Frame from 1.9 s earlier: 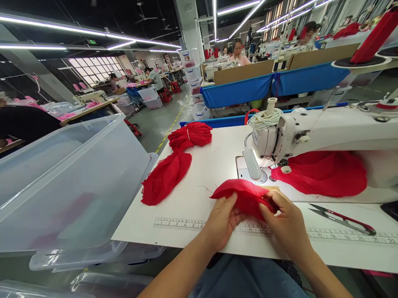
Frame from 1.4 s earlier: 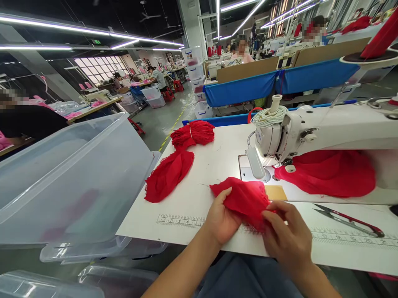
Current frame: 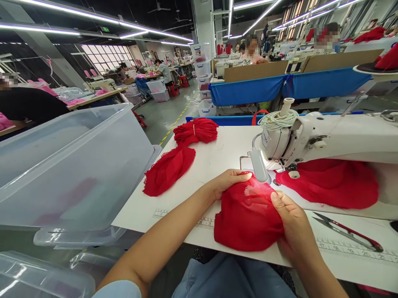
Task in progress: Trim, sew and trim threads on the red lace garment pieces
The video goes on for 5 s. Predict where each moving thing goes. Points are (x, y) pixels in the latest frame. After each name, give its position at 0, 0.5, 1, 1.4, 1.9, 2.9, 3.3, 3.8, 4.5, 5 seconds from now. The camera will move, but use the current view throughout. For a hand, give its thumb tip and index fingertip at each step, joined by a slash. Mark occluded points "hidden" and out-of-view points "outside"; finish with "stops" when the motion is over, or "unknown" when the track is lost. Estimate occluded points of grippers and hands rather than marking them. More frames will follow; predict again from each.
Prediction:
red lace fabric piece: (249, 215) (250, 212) (335, 270) (362, 184) (334, 175) (334, 182) stops
red lace fabric piece: (169, 171) (169, 171) (169, 171) (169, 171) (164, 172) (153, 174) (167, 172) (162, 169) (217, 252) (225, 234)
left hand: (256, 176)/(255, 182) (250, 176)/(252, 183) (302, 275)/(315, 231) (366, 198)/(382, 183) (335, 158)/(320, 149) (188, 178)/(191, 176) (168, 159)/(168, 162) (151, 151)/(155, 158) (236, 216)/(228, 225) (239, 194)/(233, 204)
right hand: (270, 192)/(262, 192) (283, 193)/(287, 211) (353, 242)/(340, 228) (397, 180)/(374, 166) (364, 179)/(364, 156) unknown

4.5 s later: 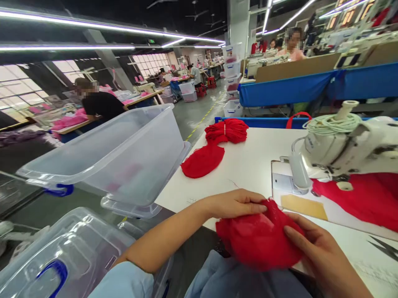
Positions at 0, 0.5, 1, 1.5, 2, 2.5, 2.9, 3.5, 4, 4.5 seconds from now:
red lace fabric piece: (260, 236) (265, 224) (290, 234) (296, 239) (293, 232) (277, 226) (294, 233) (324, 236) (320, 231) (322, 231)
left hand: (275, 212)/(264, 220) (275, 194)/(267, 203) (270, 186)/(271, 187) (295, 195)/(283, 199) (297, 186)/(287, 193) (281, 166)/(268, 180) (290, 175)/(279, 188) (314, 200)/(309, 202) (310, 198)/(316, 205) (306, 194)/(306, 203)
right hand: (283, 225)/(274, 212) (301, 211)/(293, 205) (300, 220)/(289, 213) (298, 220)/(299, 224) (292, 206)/(286, 213) (279, 213)/(272, 217) (298, 220)/(287, 220) (341, 219)/(340, 212) (309, 198)/(300, 197) (327, 204)/(322, 200)

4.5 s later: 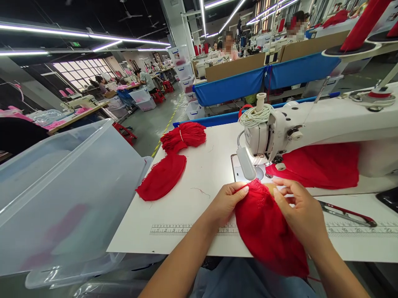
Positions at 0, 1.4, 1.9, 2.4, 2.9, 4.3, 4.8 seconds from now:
red lace fabric piece: (267, 228) (259, 228) (251, 218) (241, 214) (243, 217) (243, 206) (248, 203)
left hand: (255, 188)/(259, 194) (252, 184)/(249, 189) (249, 182)/(245, 187) (229, 169)/(226, 175) unknown
right hand: (274, 189)/(272, 185) (262, 210)/(252, 205) (248, 197)/(246, 197) (239, 213)/(238, 209) (248, 213)/(247, 209) (256, 210)/(250, 200) (254, 198)/(253, 192)

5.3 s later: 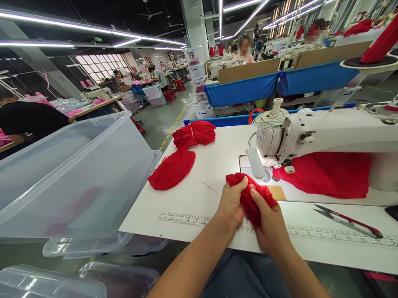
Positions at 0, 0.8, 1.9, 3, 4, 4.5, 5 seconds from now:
red lace fabric piece: (252, 198) (245, 193) (249, 187) (242, 183) (244, 181) (244, 180) (250, 181)
left hand: (253, 174)/(247, 180) (231, 164)/(232, 168) (246, 172)/(241, 171) (237, 166)/(237, 169) (246, 170)/(240, 172) (247, 166)/(243, 169) (265, 179)/(255, 175)
right hand: (251, 188)/(250, 184) (253, 208)/(257, 218) (278, 181)/(270, 191) (255, 190)/(261, 208) (252, 185)/(263, 203) (266, 182)/(260, 196) (265, 188)/(273, 204)

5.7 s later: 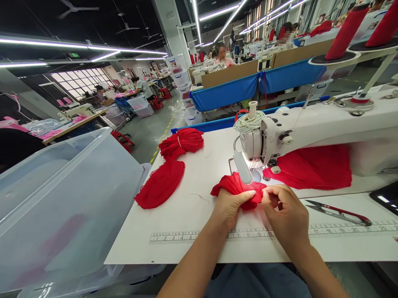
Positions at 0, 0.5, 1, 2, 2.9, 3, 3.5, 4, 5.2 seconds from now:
red lace fabric piece: (240, 190) (238, 188) (235, 205) (238, 211) (245, 230) (263, 248) (253, 236) (262, 225) (263, 230)
red and black thread snips: (338, 213) (338, 213) (339, 216) (275, 215) (291, 223) (294, 226) (287, 208) (298, 200) (280, 202)
left hand: (260, 191)/(248, 185) (257, 190)/(243, 183) (249, 204)/(240, 194) (254, 210)/(246, 202) (284, 284)/(277, 251) outside (236, 211)/(225, 208) (238, 195)/(229, 194) (252, 198)/(246, 199)
right hand: (267, 192)/(264, 196) (279, 212)/(279, 222) (330, 217)/(333, 213) (279, 219)/(266, 206) (263, 212)/(256, 209) (263, 219)/(257, 220) (268, 210)/(265, 210) (278, 199)/(277, 198) (263, 204)/(261, 200)

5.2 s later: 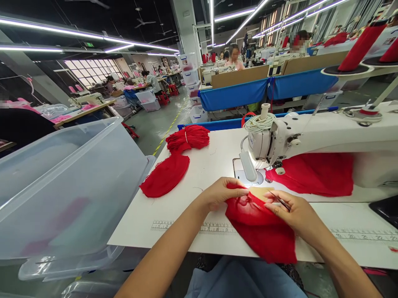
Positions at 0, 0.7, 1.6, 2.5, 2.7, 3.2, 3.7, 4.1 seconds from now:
red lace fabric piece: (262, 225) (262, 221) (253, 219) (252, 219) (252, 218) (252, 218) (252, 218) (255, 222)
red and black thread snips: (281, 201) (280, 197) (264, 198) (264, 201) (264, 201) (264, 199) (263, 199) (265, 191)
left hand: (256, 193)/(249, 195) (254, 193)/(252, 192) (254, 192)/(254, 192) (253, 189)/(252, 192) (253, 189)/(253, 191) (253, 189)/(252, 191) (253, 189)/(251, 192) (259, 195)/(256, 198)
right hand: (264, 202)/(262, 198) (267, 193)/(268, 202) (264, 203)/(264, 194) (262, 204)/(260, 196) (262, 202)/(259, 195) (261, 203)/(258, 196) (260, 200)/(255, 199) (267, 197)/(262, 191)

